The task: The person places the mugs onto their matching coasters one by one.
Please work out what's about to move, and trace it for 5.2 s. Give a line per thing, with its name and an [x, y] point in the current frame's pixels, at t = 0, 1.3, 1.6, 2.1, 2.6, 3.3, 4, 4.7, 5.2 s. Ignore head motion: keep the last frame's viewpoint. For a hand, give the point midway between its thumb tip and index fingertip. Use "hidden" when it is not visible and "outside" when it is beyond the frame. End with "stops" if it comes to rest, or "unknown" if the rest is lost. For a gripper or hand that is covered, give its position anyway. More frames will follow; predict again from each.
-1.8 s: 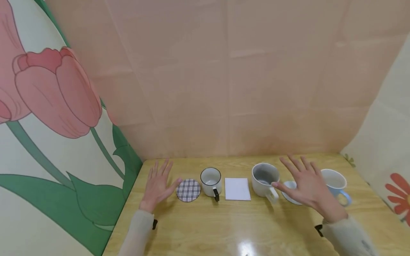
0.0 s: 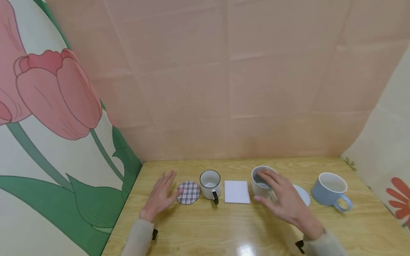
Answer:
left hand: [186, 182] [188, 186] [188, 188] [190, 189] [191, 192] stops
right hand: [265, 186] [252, 194] [250, 195] [246, 195] [242, 198] [237, 199] [233, 199] [229, 199] [228, 198]

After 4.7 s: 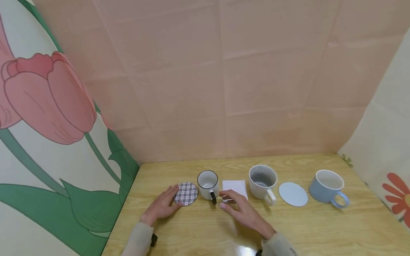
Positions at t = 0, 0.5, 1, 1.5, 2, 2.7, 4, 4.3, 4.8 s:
right hand: [227, 199] [226, 199] [224, 196] [219, 199] [218, 199] [217, 200] [221, 197] stops

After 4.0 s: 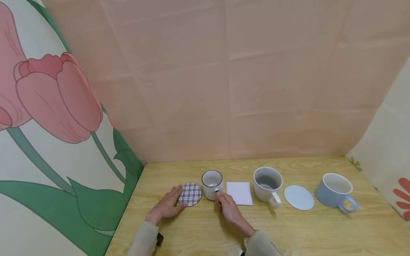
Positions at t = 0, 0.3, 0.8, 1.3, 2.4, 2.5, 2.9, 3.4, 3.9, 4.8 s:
small white mug with black rim and handle: [212, 185] [212, 185] [211, 183] [208, 183] [203, 183] [202, 183] [201, 182] [198, 183] [196, 182] [193, 182]
right hand: [225, 198] [226, 198] [225, 197] [223, 195] [219, 195] [218, 195] [217, 194] [214, 195] [212, 193] [207, 194]

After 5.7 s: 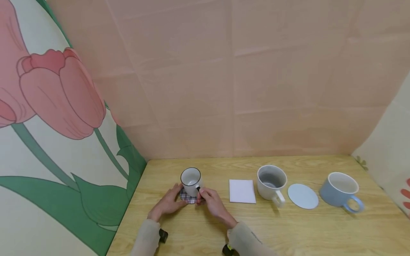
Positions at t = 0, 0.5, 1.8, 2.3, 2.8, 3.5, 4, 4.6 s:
left hand: [193, 191] [193, 191] [193, 192] [193, 191] [194, 192] [189, 189] [186, 189] [186, 186]

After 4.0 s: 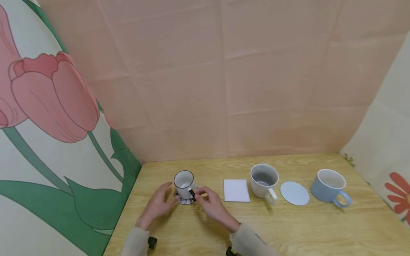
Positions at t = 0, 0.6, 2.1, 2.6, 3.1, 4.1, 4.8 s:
left hand: [182, 189] [182, 187] [190, 182] [195, 181] [200, 179] [211, 180] [220, 181]
right hand: [203, 195] [209, 194] [230, 191] [241, 188] [252, 184] [271, 185] [280, 186]

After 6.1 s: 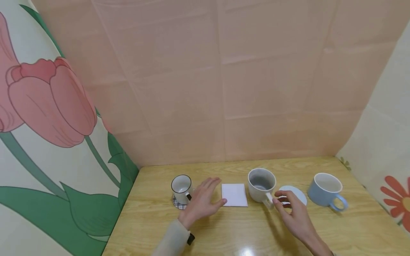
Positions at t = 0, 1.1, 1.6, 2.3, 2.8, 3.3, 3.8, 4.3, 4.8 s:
right hand: [283, 198] [279, 199] [277, 200] [274, 200] [275, 203] [276, 203] [276, 203] stops

